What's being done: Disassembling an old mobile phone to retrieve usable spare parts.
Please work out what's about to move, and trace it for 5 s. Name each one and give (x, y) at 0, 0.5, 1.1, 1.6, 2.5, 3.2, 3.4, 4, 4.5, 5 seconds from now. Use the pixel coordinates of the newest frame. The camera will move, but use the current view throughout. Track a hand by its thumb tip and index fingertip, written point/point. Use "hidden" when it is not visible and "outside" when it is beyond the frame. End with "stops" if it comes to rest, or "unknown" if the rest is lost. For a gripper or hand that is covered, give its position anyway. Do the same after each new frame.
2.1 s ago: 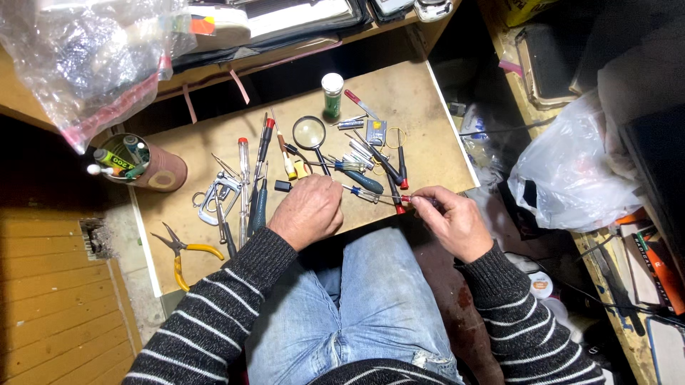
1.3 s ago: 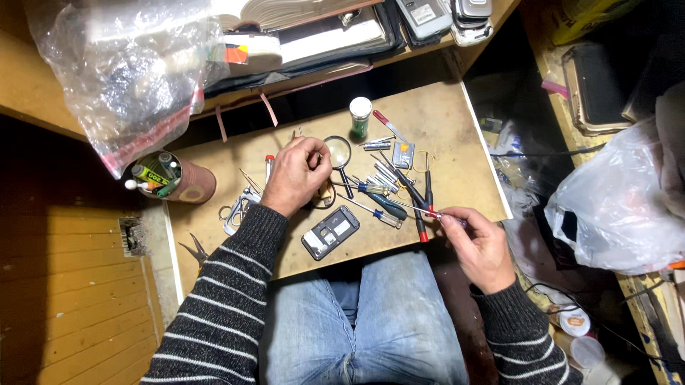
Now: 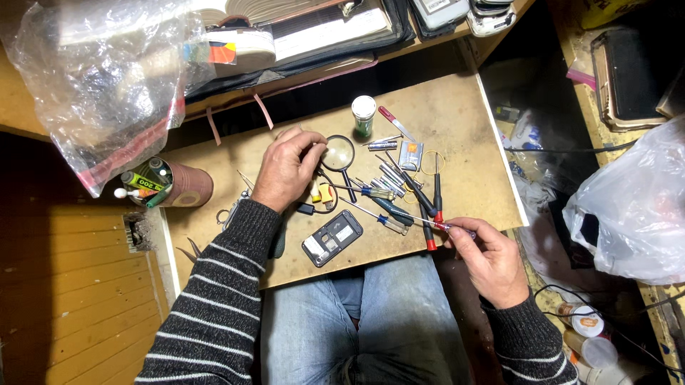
dark mobile phone with open back: (332, 238) (332, 238) (335, 237) (337, 237) (337, 236) (339, 242) (341, 245) (352, 245) stops
purple screwdriver with red collar: (442, 227) (441, 228) (427, 228) (426, 232) (392, 239) (401, 244) (402, 246) (397, 245) (371, 240) (363, 237)
left hand: (324, 147)/(326, 144) (300, 192)/(304, 188) (335, 259)/(316, 225) (340, 260)/(320, 228) (329, 266)/(317, 229) (319, 259)/(317, 233) (318, 248)/(350, 229) (345, 267)/(329, 257) (341, 266)/(332, 228) (343, 266)/(329, 231)
right hand: (454, 228)/(449, 222) (451, 232)/(446, 225) (439, 232)/(436, 224) (438, 234)/(433, 226) (399, 242)/(398, 231) (413, 249)/(409, 235) (412, 250)/(409, 238) (406, 250)/(403, 235) (379, 245)/(374, 233) (372, 242)/(368, 230)

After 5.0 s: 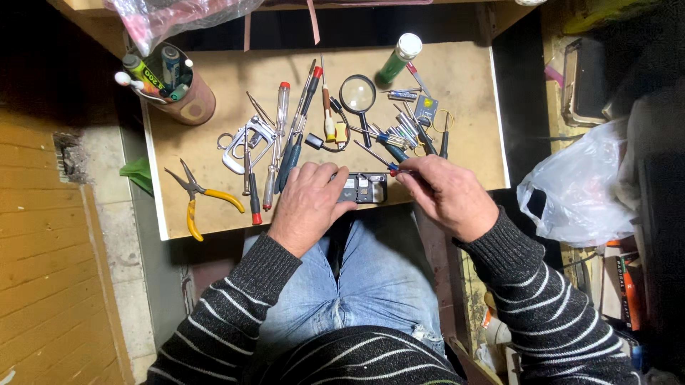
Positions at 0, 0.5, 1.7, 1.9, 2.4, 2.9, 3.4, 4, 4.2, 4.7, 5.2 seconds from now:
right hand: (404, 179)/(399, 168) (397, 181)/(394, 170) (385, 176)/(397, 171) (379, 179)/(385, 172) (377, 177)/(381, 173) (372, 172)/(376, 177) (385, 171)/(386, 176) (375, 172)/(377, 172) (375, 171)/(379, 172) (376, 179)/(379, 174) (378, 180)/(381, 175)

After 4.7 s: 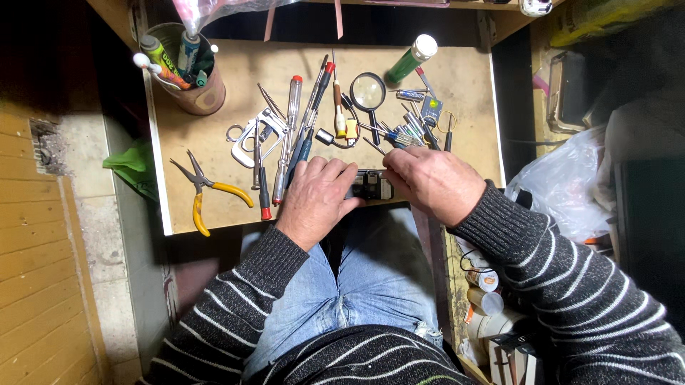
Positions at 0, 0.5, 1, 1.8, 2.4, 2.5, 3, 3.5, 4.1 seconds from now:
clear yellowish screwdriver with blue collar: (391, 136) (391, 136) (391, 136) (391, 136) (391, 136) (391, 136) (402, 163) (373, 173) (359, 193)
left hand: (359, 206)/(356, 168) (358, 206)/(356, 167) (360, 203)/(352, 166) (378, 208)/(375, 176) (388, 185)/(382, 161) (381, 182)/(375, 157) (378, 165)/(372, 148) (372, 143)/(374, 146) (353, 165)/(357, 166)
right hand: (391, 174)/(393, 170) (392, 176)/(395, 171) (427, 166)/(424, 155) (398, 183)/(396, 172) (411, 146)/(410, 139) (410, 148)/(410, 137) (414, 163)/(415, 151) (415, 189)/(415, 172) (435, 160)/(433, 152)

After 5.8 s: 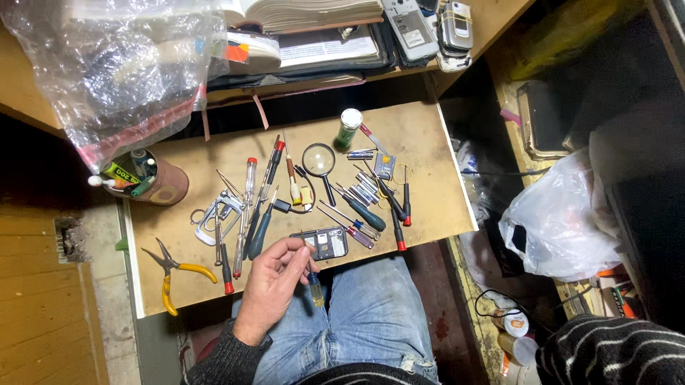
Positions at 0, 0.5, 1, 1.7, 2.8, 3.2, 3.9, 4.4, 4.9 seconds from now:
purple screwdriver with red collar: (352, 231) (352, 231) (352, 231) (352, 231) (357, 231) (340, 254) (330, 265) (332, 269) (342, 254)
clear yellowish screwdriver with blue collar: (312, 278) (309, 276) (310, 281) (301, 278) (313, 277) (317, 259) hidden hidden hidden
left hand: (307, 252)/(316, 253) (303, 252)/(312, 252) (303, 255)/(311, 255) (294, 253)/(302, 250) (307, 256)/(314, 252) (307, 248)/(313, 237) (321, 261)/(323, 254) (323, 263)/(325, 259) (329, 270)/(331, 265)

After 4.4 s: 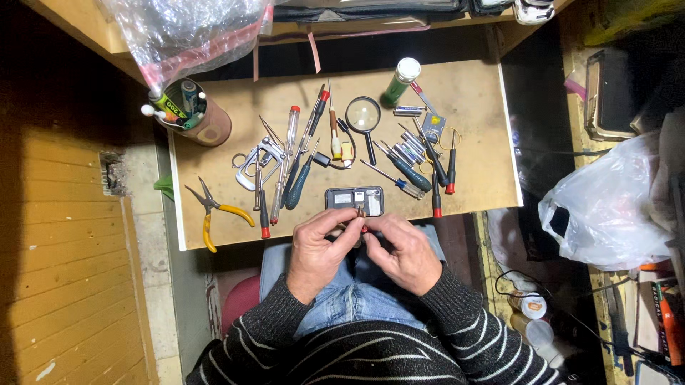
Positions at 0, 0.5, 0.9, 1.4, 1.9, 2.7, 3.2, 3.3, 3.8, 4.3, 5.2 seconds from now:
purple screwdriver with red collar: (365, 229) (376, 216) (383, 206) (392, 195) stops
clear yellowish screwdriver with blue collar: hidden hidden hidden hidden (367, 232) (379, 249) (405, 215) (402, 211) (386, 203) (385, 202) (396, 193)
left hand: (359, 221)/(361, 217) (365, 228)/(368, 223) (366, 227)/(372, 220) (361, 220)/(367, 212) (361, 221)/(364, 210) (366, 223)/(373, 219) (362, 224)/(349, 186) (358, 224)/(343, 181) (349, 223)/(334, 190) (349, 224)/(335, 190) (356, 225)/(342, 187)
right hand: (364, 235)/(359, 226) (369, 234)/(361, 223) (368, 232)/(361, 221) (396, 204)/(400, 196) (390, 224)/(391, 211) (381, 263)/(385, 249) (410, 225)/(419, 214) (403, 223)/(412, 211) (392, 219)/(397, 202) (389, 221)/(396, 210) (407, 198)/(405, 188)

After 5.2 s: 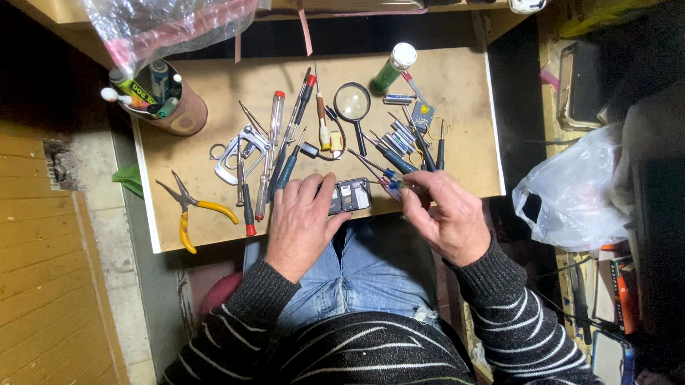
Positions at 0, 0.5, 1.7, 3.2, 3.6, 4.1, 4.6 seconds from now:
clear yellowish screwdriver with blue collar: (394, 185) (394, 181) (384, 177) (368, 181) (374, 178) (404, 180) (390, 181)
left hand: (348, 218)/(333, 178) (346, 216)/(330, 180) (345, 215)/(330, 179) (344, 218)/(329, 181) (344, 217)/(329, 178) (307, 227)/(296, 176) (315, 224)/(306, 188)
right hand: (406, 190)/(403, 180) (403, 183)/(402, 174) (386, 180)/(392, 169) (373, 186)/(371, 175) (381, 186)/(378, 173) (410, 185)/(408, 171) (400, 191)/(395, 174)

